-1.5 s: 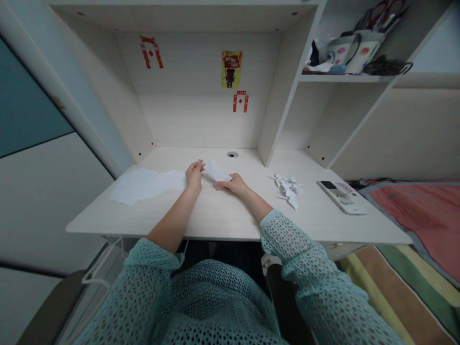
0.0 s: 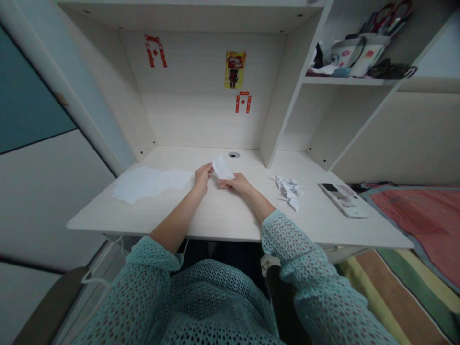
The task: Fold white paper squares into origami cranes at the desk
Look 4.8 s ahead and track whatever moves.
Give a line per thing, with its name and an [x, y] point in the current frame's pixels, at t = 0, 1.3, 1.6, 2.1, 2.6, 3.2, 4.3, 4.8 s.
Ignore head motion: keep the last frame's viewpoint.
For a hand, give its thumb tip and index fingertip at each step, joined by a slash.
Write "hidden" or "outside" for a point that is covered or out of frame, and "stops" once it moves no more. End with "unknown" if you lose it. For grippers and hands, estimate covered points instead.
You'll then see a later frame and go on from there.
white origami paper: [222, 169] [232, 159] [233, 158] [232, 159] [234, 164] [232, 165] [222, 169] [227, 171]
left hand: [212, 163]/[214, 165] [225, 172]/[224, 174] [226, 171]/[225, 173] [226, 171]/[225, 173] [226, 173]/[224, 176] [223, 170]/[222, 174] [221, 171]/[222, 169] [223, 171]/[224, 173]
right hand: [220, 182]/[222, 185] [228, 170]/[227, 173] [230, 167]/[230, 172] [245, 161]/[244, 164] [241, 162]/[242, 161] [239, 164]/[244, 156] [226, 173]/[227, 165] [232, 170]/[238, 160]

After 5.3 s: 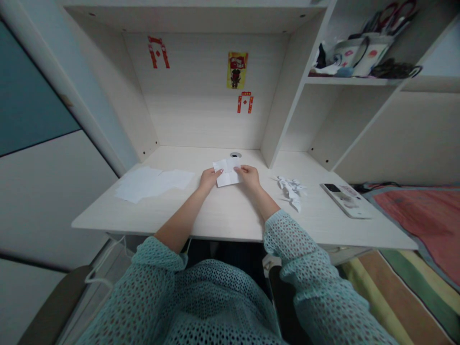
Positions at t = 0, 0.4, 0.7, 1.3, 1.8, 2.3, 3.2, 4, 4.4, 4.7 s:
left hand: [224, 170]/[224, 170] [227, 172]/[225, 171] [224, 171]/[224, 169] [222, 170]/[222, 167] [214, 170]/[219, 162] [219, 167]/[218, 163] [225, 170]/[211, 156] [222, 169]/[222, 166] [227, 171]/[226, 165] [229, 171]/[228, 165]
right hand: [235, 168]/[235, 172] [237, 166]/[236, 169] [240, 167]/[238, 166] [251, 158]/[242, 160] [237, 165]/[237, 164] [239, 167]/[239, 162] [237, 166]/[240, 160] [229, 172]/[234, 163] [232, 167]/[236, 159] [231, 167]/[236, 159]

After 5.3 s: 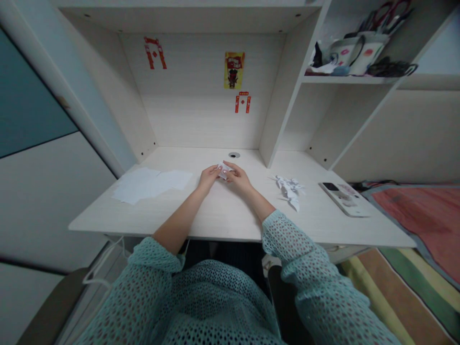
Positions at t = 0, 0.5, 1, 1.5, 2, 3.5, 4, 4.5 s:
left hand: [223, 168]/[223, 167] [220, 165]/[222, 166] [224, 169]/[223, 171] [229, 174]/[228, 174] stops
right hand: [224, 172]/[224, 162] [224, 172]/[223, 171] [228, 170]/[231, 168] [230, 169]/[231, 164] [230, 169]/[231, 165] [231, 168]/[232, 175] stops

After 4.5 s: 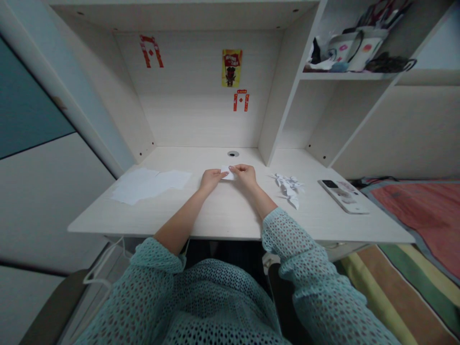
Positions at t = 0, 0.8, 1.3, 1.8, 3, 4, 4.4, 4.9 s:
left hand: [230, 173]/[227, 176] [227, 172]/[222, 178] [222, 168]/[221, 175] [218, 165]/[220, 172] [227, 171]/[224, 174] [228, 174]/[225, 178] [222, 167]/[222, 171] [219, 166]/[222, 168]
right hand: [230, 167]/[231, 171] [231, 165]/[229, 169] [222, 174]/[224, 177] [221, 175]/[223, 178] [221, 179]/[229, 182] [232, 169]/[231, 173] [230, 169]/[231, 161] [229, 169]/[228, 164]

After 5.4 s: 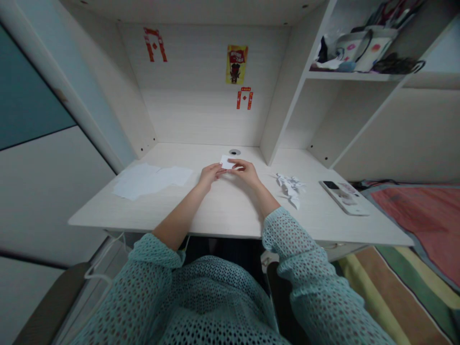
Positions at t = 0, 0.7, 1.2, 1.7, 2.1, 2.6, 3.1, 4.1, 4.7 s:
right hand: [229, 171]/[228, 161] [234, 162]/[233, 165] [233, 163]/[231, 163] [233, 163]/[231, 162] [233, 162]/[231, 162] [232, 163]/[231, 161] [233, 163]/[233, 161] [232, 163]/[232, 162] [230, 166]/[238, 165]

